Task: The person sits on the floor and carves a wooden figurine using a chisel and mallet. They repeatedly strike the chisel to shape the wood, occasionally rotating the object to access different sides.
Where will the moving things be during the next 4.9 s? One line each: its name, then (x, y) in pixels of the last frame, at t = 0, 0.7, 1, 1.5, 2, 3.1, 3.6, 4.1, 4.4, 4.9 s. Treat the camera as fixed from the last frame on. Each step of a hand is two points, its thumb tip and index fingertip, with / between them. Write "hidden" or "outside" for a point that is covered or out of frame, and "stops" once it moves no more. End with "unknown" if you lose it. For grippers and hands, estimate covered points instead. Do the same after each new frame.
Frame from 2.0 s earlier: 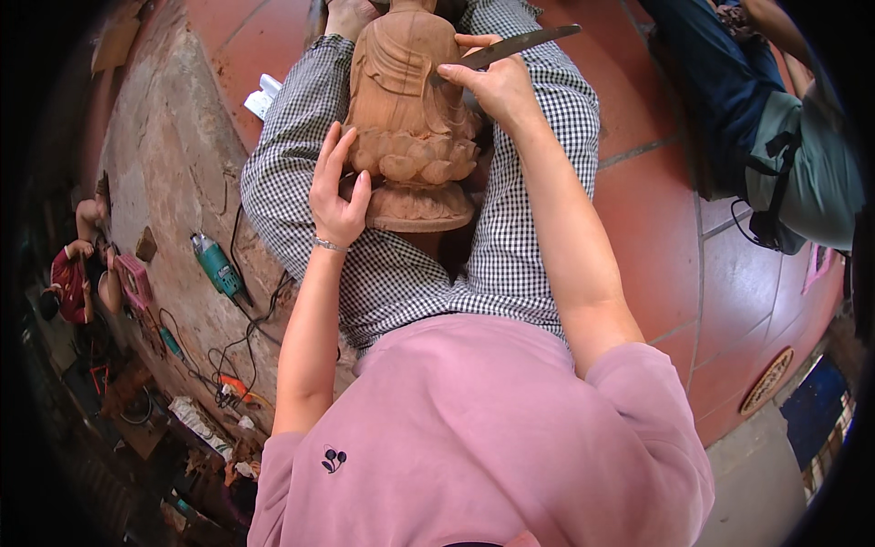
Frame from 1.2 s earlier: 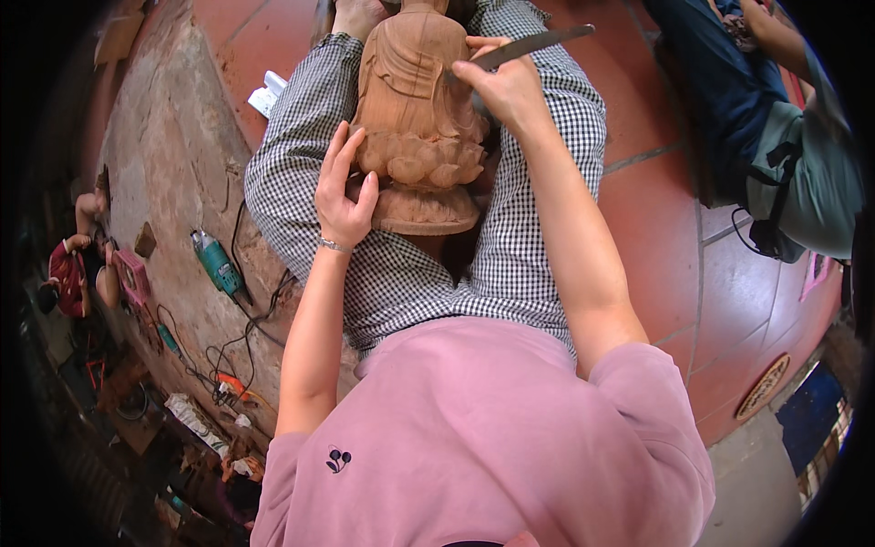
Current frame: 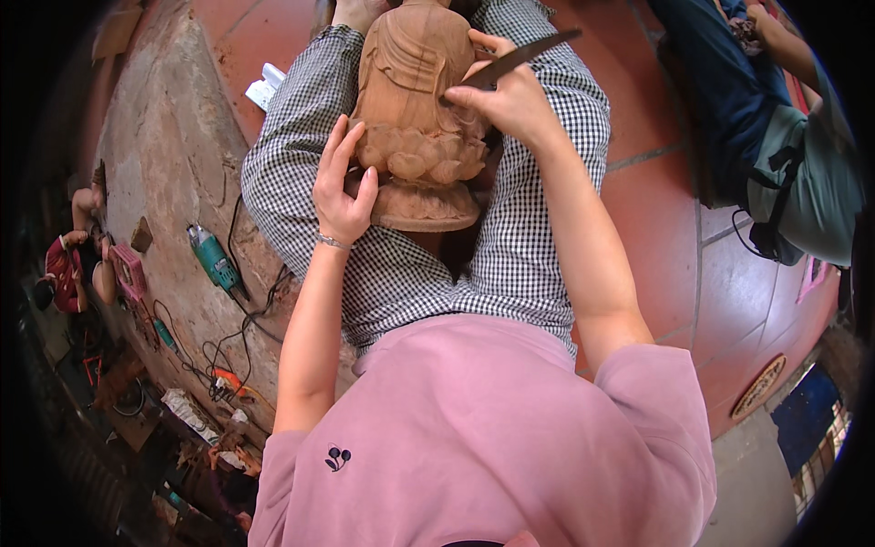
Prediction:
carved wooden Buddha statue: (418, 112) (419, 111) (419, 112) (417, 111) (416, 105) (440, 108) (425, 109) (421, 112) (419, 115) (414, 121)
flat metal scraping blade: (510, 62) (515, 82) (524, 89) (531, 96) (519, 91) (529, 83) (572, 62) (477, 37) (410, 39) (388, 60)
left hand: (369, 170)/(359, 124) (370, 170)/(360, 125) (370, 170)/(359, 124) (378, 166)/(346, 118) (385, 157)/(355, 109) (377, 125)/(379, 114) (377, 137)/(363, 116) stops
right hand: (449, 91)/(464, 81) (456, 106)/(464, 90) (463, 109)/(471, 105) (486, 89)/(483, 93) (464, 105)/(467, 106) (475, 93)/(477, 99) (493, 80)/(499, 81) (438, 97)/(436, 89) (428, 117)/(415, 101) (420, 111)/(415, 95)

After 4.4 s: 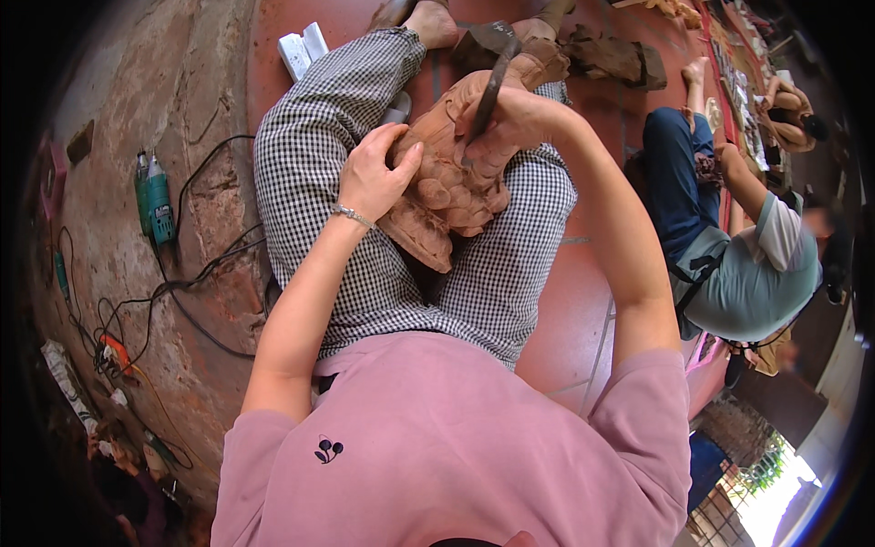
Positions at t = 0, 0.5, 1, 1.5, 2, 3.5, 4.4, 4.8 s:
flat metal scraping blade: (492, 89) (460, 93) (474, 86) (457, 90) (502, 89) (539, 108) (565, 121) (526, 113)
right hand: (473, 157)/(463, 138) (465, 149)/(463, 133) (465, 149)/(459, 132) (465, 149)/(467, 131) (467, 137)/(479, 132) (481, 128)/(482, 124) (507, 123)/(505, 121) (481, 135)/(487, 127)

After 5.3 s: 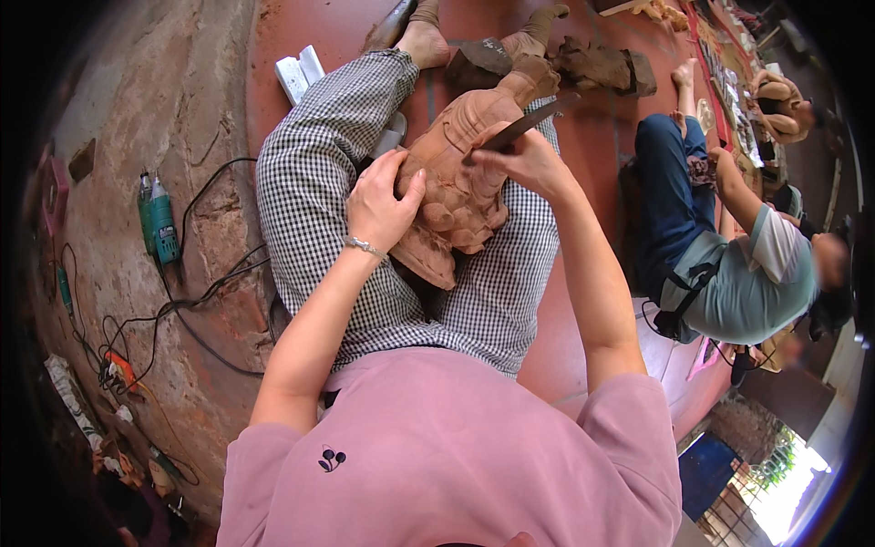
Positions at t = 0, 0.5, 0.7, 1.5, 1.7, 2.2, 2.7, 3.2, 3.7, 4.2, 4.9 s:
flat metal scraping blade: (520, 127) (483, 109) (493, 109) (484, 112) (515, 104) (481, 123) (480, 110) (490, 117) (494, 111) (549, 138) (537, 145)
left hand: (419, 175)/(399, 154) (420, 173)/(400, 153) (420, 174)/(400, 154) (419, 174)/(399, 152) (417, 173)/(399, 152) (413, 173)/(396, 153) (407, 174)/(392, 153) (436, 170)/(408, 129) (446, 174)/(418, 122) (451, 155)/(427, 126) (435, 146)/(431, 129)
right hand: (473, 156)/(476, 141) (461, 158)/(461, 143) (465, 159)/(466, 145) (460, 151)/(462, 140) (471, 136)/(471, 127) (461, 165)/(467, 150) (456, 155)/(462, 144) (458, 144)/(463, 137) (465, 139)/(472, 131) (499, 138)/(500, 137) (482, 153)/(485, 142)

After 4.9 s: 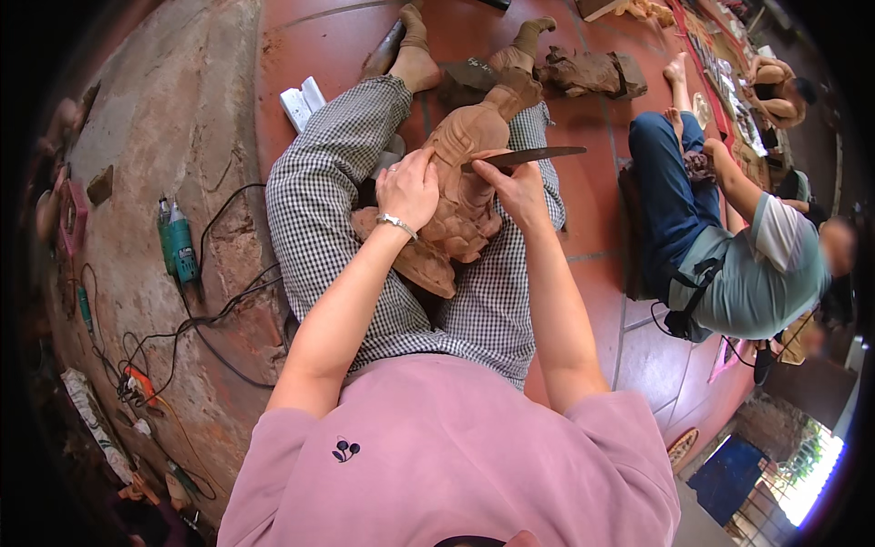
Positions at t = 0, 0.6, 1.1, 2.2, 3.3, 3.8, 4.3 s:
flat metal scraping blade: (525, 156) (507, 146) (465, 122) (449, 135) (422, 144) (411, 141) (412, 147)
right hand: (473, 168)/(477, 157) (469, 181)/(468, 167) (457, 185)/(446, 173) (452, 185)/(449, 178) (448, 184)/(443, 170) stops

